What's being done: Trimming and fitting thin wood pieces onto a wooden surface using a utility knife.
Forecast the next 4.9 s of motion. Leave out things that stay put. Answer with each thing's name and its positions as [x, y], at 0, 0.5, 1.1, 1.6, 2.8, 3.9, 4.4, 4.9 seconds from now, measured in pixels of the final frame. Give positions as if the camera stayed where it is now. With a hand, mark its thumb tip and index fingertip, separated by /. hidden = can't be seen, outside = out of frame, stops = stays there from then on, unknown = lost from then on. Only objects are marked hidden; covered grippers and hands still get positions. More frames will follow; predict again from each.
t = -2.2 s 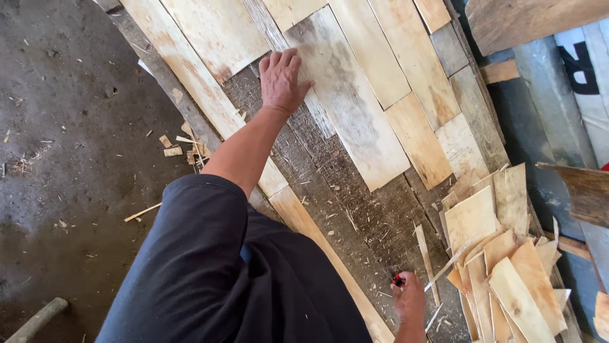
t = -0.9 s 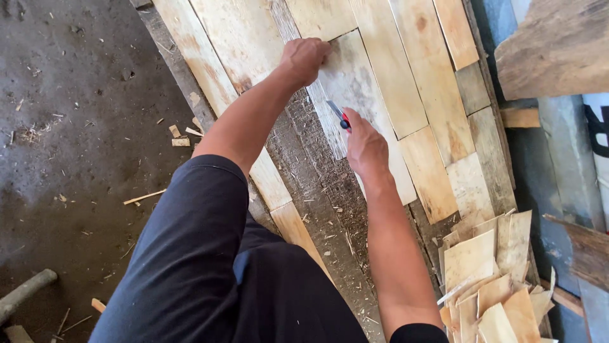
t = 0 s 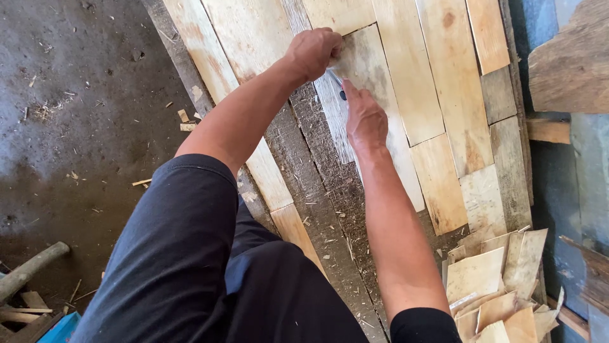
red utility knife: [342, 92] [340, 91] [340, 91] [339, 94] [344, 118] [349, 146] [364, 172] [350, 124]
left hand: [325, 50]/[332, 56] [325, 52]/[330, 53] [327, 51]/[332, 52] [326, 52]/[331, 52] [324, 46]/[329, 49] [321, 49]/[328, 52] [321, 52]/[328, 49] [318, 98]/[323, 47]
right hand: [355, 104]/[346, 80] [355, 104]/[345, 79] [358, 108]/[344, 80] [353, 107]/[343, 83] [353, 136]/[350, 109] [353, 168]/[355, 142] [365, 180]/[369, 165] [355, 135]/[357, 122]

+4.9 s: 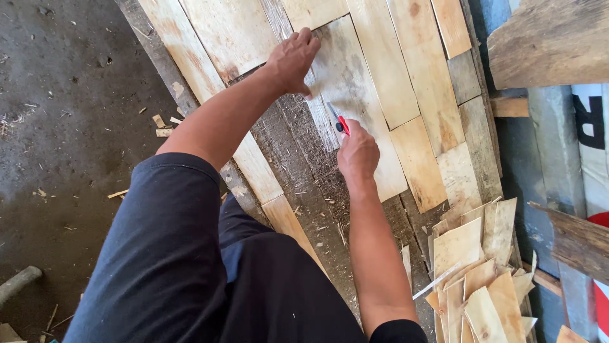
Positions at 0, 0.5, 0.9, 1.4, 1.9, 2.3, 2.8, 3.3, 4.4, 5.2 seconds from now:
red utility knife: [342, 125] [339, 125] [348, 130] [342, 109] [336, 108] [335, 103] [352, 181] [382, 292] [389, 262] [381, 260]
left hand: [308, 99]/[311, 48] [309, 99]/[313, 47] [309, 98]/[312, 47] [310, 99]/[314, 45] [309, 100]/[312, 44] [309, 100]/[312, 46] [312, 98]/[315, 45] [318, 102]/[313, 73] outside outside
right hand: [347, 136]/[348, 123] [348, 138]/[347, 128] [346, 138]/[345, 130] [328, 116]/[335, 115] [326, 113]/[331, 112] [327, 110]/[333, 114] [343, 182]/[345, 189] [368, 292]/[370, 286] [380, 255]/[383, 255] [372, 254]/[376, 252]

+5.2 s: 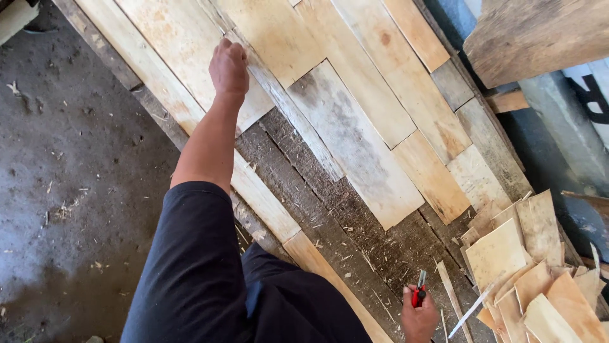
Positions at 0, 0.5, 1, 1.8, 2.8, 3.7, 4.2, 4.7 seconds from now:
red utility knife: [419, 294] [420, 296] [420, 299] outside outside outside outside outside
square yellowish veneer piece: [497, 254] [497, 254] [497, 254] [497, 254] [497, 254] [497, 254] [512, 274] [518, 304]
left hand: [241, 56]/[242, 60] [232, 66]/[236, 63] [192, 216]/[182, 212] outside outside [458, 279]/[455, 269] [481, 265]/[473, 265] [481, 291]/[473, 291]
right hand: [407, 288]/[411, 285] [408, 289]/[412, 288] [409, 293]/[412, 291] outside/[433, 338] outside outside/[521, 341] outside outside

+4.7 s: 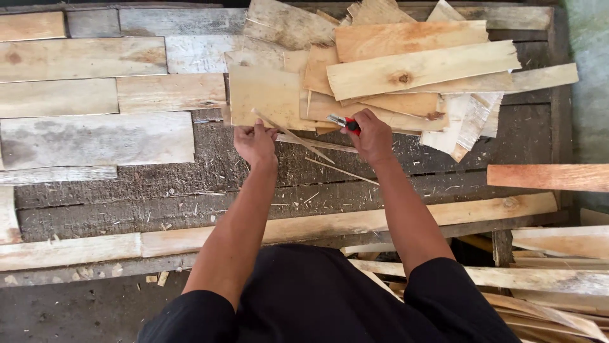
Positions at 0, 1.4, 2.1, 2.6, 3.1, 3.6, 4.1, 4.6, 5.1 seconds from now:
red utility knife: [350, 125] [403, 132] [437, 112] [383, 117] [380, 112] [468, 56] [398, 91] [326, 133] [289, 155]
square yellowish veneer piece: [265, 97] [373, 70] [469, 54] [456, 59] stops
long grey-streaked veneer piece with brown end patch: hidden hidden [360, 111] [360, 111] [363, 104] [388, 37] [315, 89] [226, 140] [198, 174]
left hand: [258, 118]/[257, 124] [283, 162]/[275, 155] [264, 177]/[254, 172] [263, 179]/[258, 180] [264, 180]/[259, 182] [265, 180]/[260, 182] [303, 152]/[294, 129] [233, 181]/[231, 175] [208, 201]/[204, 198]
right hand: [343, 130]/[352, 122] [397, 115]/[399, 115] [443, 94]/[439, 100] [382, 117]/[388, 110] [383, 117]/[386, 110] [447, 58]/[458, 49] [374, 100]/[376, 91] [312, 148]/[311, 140] [278, 163]/[287, 159]

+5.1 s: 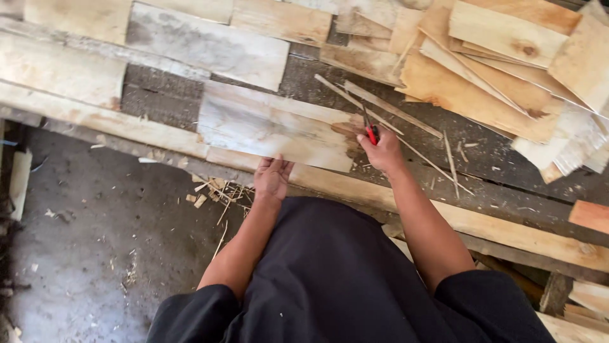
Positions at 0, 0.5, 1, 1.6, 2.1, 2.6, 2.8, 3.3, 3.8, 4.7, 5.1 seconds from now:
red utility knife: [371, 132] [367, 136] [350, 129] [349, 113] [341, 112] [340, 113] [338, 115] [339, 115] [378, 145] [342, 153] [337, 147]
long grey-streaked veneer piece with brown end patch: [279, 127] [276, 130] [261, 114] [259, 114] [247, 116] [244, 115] [241, 115] stops
left hand: [279, 155]/[276, 150] [273, 151]/[271, 151] [255, 137]/[256, 135] [256, 135]/[257, 138] [248, 138]/[250, 141] [247, 138]/[249, 142] [245, 138]/[247, 142] [244, 138]/[246, 143] [242, 145]/[242, 148] [182, 143]/[177, 135] [185, 122]/[191, 103]
right hand: [358, 137]/[366, 136] [351, 136]/[354, 132] [336, 127]/[340, 125] [335, 116]/[339, 113] [327, 115]/[329, 113] [327, 117]/[330, 115] [325, 119]/[329, 116] [326, 120]/[330, 116] [363, 145]/[368, 140] [328, 155]/[333, 151] [328, 146]/[336, 143]

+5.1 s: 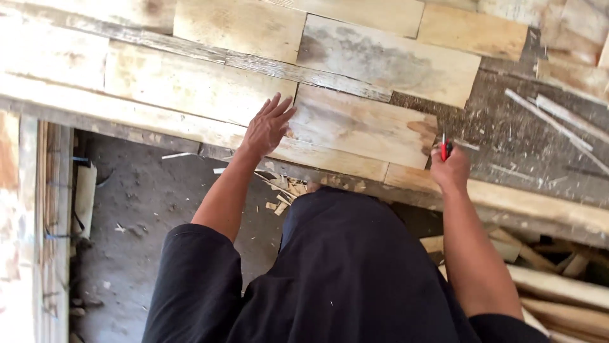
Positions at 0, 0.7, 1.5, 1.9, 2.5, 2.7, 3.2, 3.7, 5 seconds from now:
red utility knife: [444, 151] [444, 152] [444, 147] [445, 147] [443, 146] [441, 145] [441, 144] [397, 165] [387, 164]
left hand: [285, 129]/[294, 109] [288, 136]/[295, 110] [290, 136]/[296, 110] [289, 135]/[296, 109] [289, 138]/[296, 110] [290, 139]/[296, 108] [289, 137]/[296, 107] [281, 131]/[282, 111] [275, 143]/[276, 130]
right hand: [435, 150]/[441, 146] [431, 149]/[434, 148] [427, 146]/[434, 143] [426, 147]/[434, 144] [425, 146]/[433, 143] [424, 147]/[432, 143] [427, 146]/[435, 142] [390, 167]/[395, 162] [382, 167]/[388, 159]

